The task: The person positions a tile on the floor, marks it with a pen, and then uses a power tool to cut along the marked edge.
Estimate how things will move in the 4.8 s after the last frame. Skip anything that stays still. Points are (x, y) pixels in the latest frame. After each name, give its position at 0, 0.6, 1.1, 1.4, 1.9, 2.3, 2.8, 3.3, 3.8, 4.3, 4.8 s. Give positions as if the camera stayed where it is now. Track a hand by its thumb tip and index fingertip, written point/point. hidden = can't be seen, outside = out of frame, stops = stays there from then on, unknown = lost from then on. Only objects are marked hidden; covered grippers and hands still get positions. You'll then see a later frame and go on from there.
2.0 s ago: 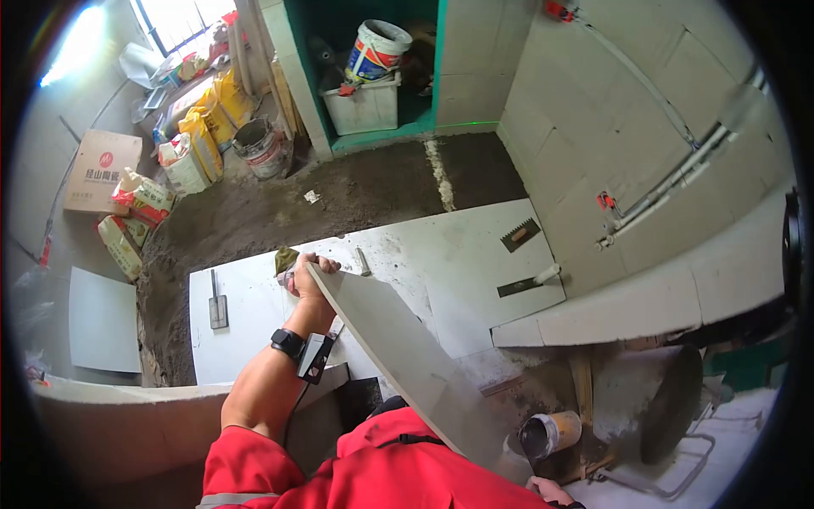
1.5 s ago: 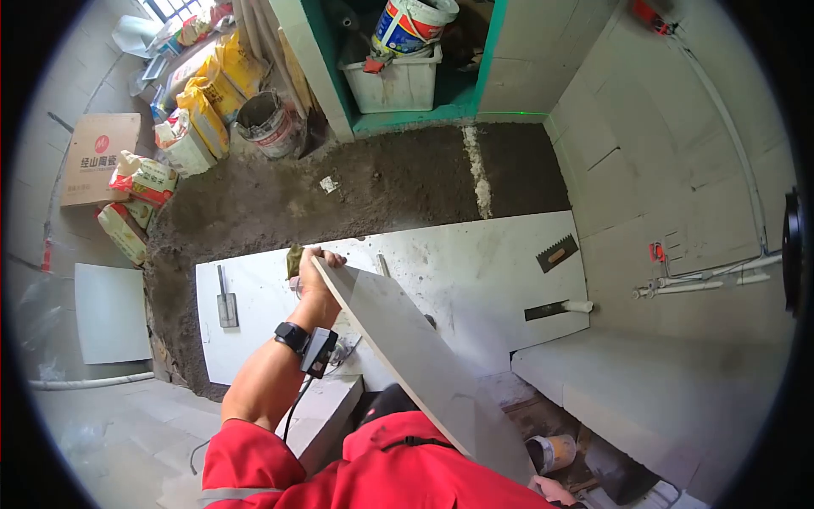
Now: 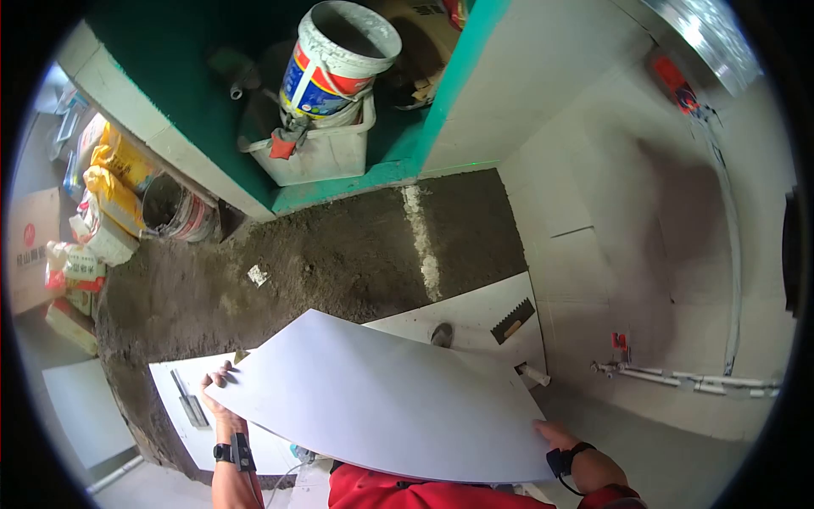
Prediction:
large white floor tile: (382, 401) (409, 378) (384, 341) (383, 302) (392, 290) (405, 299) (422, 266) (437, 243) (458, 235) (455, 231) (447, 234)
left hand: (207, 373)/(216, 387) (243, 418)/(256, 427) (233, 337)/(244, 345) (252, 323)/(260, 330) (292, 330)/(295, 329) (296, 322)/(299, 330) (321, 297)/(326, 301) (336, 288)/(339, 289) (368, 276)/(372, 280) stops
right hand: (535, 425)/(532, 432) (554, 362)/(552, 365) (538, 371)/(540, 366) (514, 323)/(518, 325) (502, 286)/(514, 296) (513, 302)/(517, 315) (521, 266)/(525, 276) (516, 241)/(517, 249) (526, 233)/(526, 240) (524, 230)/(526, 235) (519, 235)/(524, 238)

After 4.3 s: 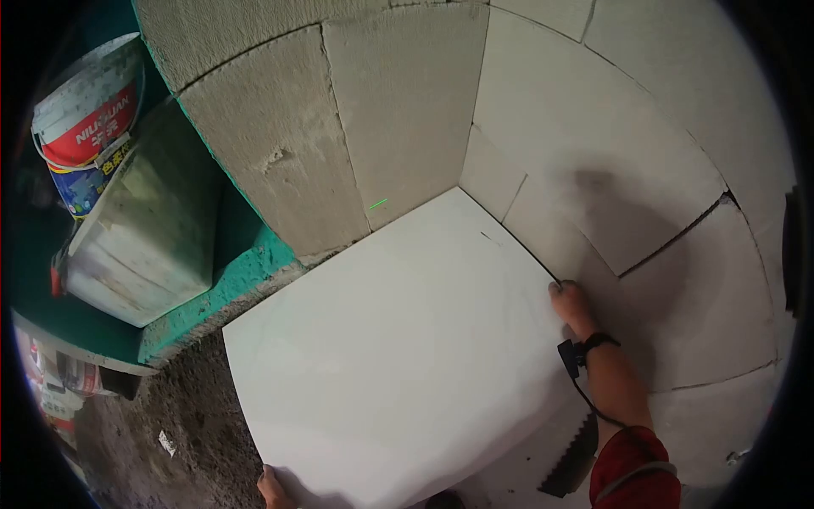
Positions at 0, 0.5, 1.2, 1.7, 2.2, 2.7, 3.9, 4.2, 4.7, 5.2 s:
large white floor tile: (401, 350) (389, 359) (410, 361) (415, 362) (407, 358) (394, 362) (417, 369) (414, 364) (416, 371) (398, 389)
left hand: (261, 464)/(276, 466) (268, 462)/(280, 463) (267, 448)/(284, 453) (272, 451)/(294, 454) (280, 451)/(296, 453) (278, 455)/(289, 454) (289, 448)/(292, 456) (287, 439)/(284, 448) (305, 472)/(294, 464) (298, 461)/(294, 459)
right hand: (553, 283)/(560, 291) (546, 297)/(558, 298) (492, 432)/(486, 435) (494, 426)/(489, 429) (505, 423)/(500, 423) (499, 417)/(493, 419) (473, 445)/(473, 458) (480, 449)/(476, 460) (477, 440)/(478, 444) (472, 446)/(476, 458)

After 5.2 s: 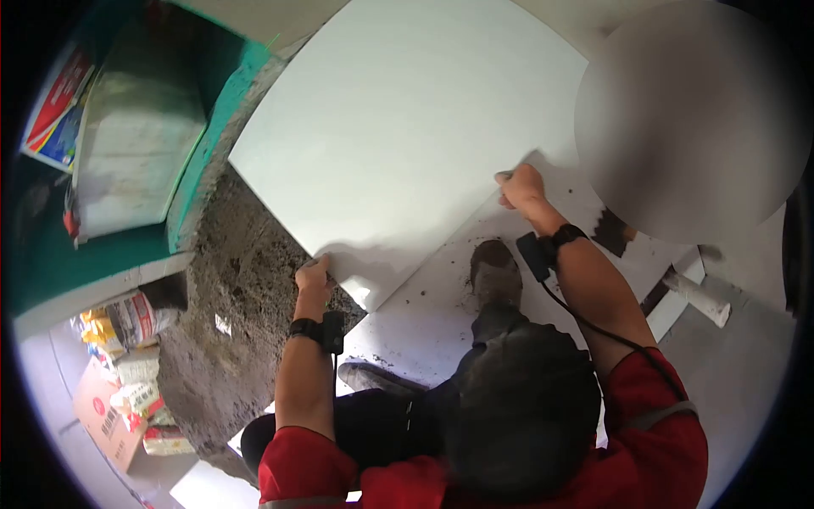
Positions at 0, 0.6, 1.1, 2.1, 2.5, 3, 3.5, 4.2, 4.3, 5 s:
large white floor tile: (401, 127) (378, 125) (376, 105) (370, 109) stops
left hand: (326, 254)/(325, 257) (337, 267)/(336, 259) (334, 255)/(336, 257) stops

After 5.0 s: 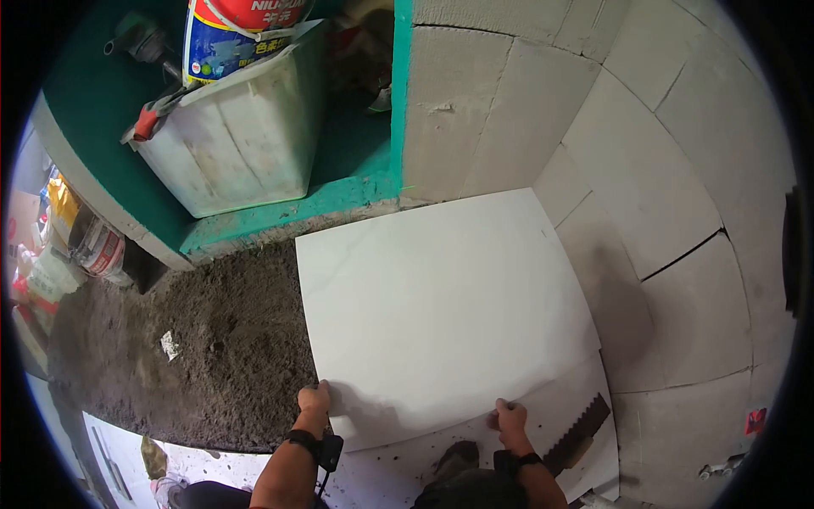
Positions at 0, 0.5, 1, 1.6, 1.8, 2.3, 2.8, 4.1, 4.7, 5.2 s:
white bucket with red and blue label: (242, 28) (242, 28) (242, 28) (242, 28) (242, 28) (242, 28) (242, 28) outside hidden hidden
left hand: (324, 382)/(321, 388) (325, 384)/(322, 389) (335, 384)/(330, 392) (335, 394)/(333, 397) (337, 383)/(330, 389) (318, 374)/(315, 384) (95, 299)/(111, 316) unknown
right hand: (499, 401)/(498, 410) (502, 399)/(497, 405) (502, 402)/(501, 406) (491, 416)/(495, 414) (499, 399)/(497, 407) (504, 285)/(509, 295) unknown

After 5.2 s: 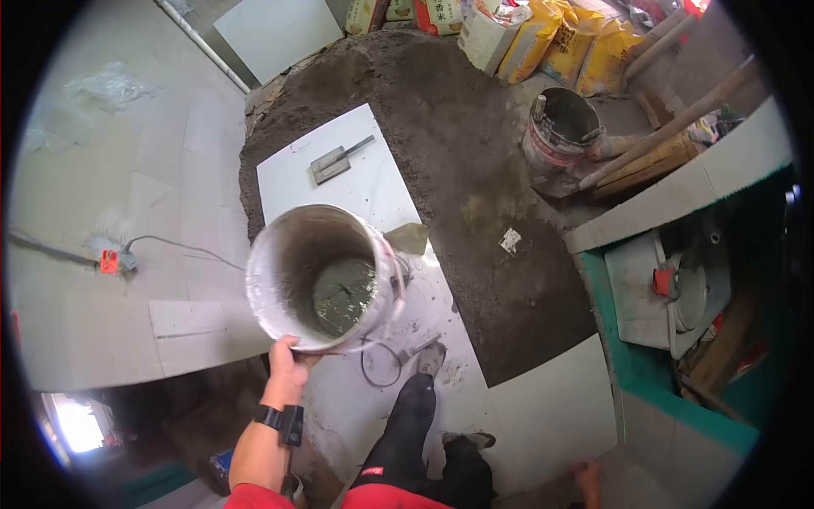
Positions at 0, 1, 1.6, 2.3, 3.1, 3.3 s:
white bucket with red and blue label: (326, 280) (330, 227) stops
left hand: (297, 337)/(304, 330) (325, 264)/(316, 263) (440, 347)/(444, 331) (401, 392)/(397, 384) (432, 419)/(426, 409) (411, 438)/(406, 426)
right hand: (575, 464)/(577, 464) (536, 460)/(533, 468) (578, 457)/(575, 456) (537, 493)/(535, 494) outside outside

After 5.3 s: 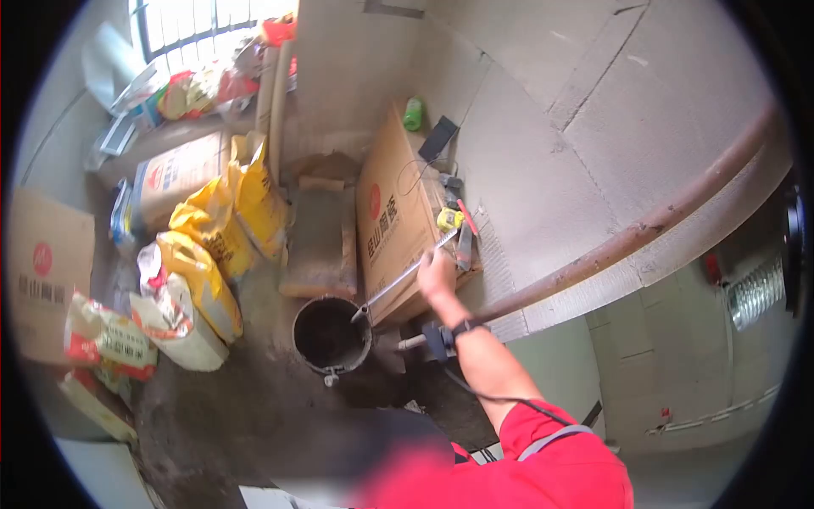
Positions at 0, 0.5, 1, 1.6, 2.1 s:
red marker pen: (467, 216) (430, 278) (388, 346) (549, 500) (643, 451)

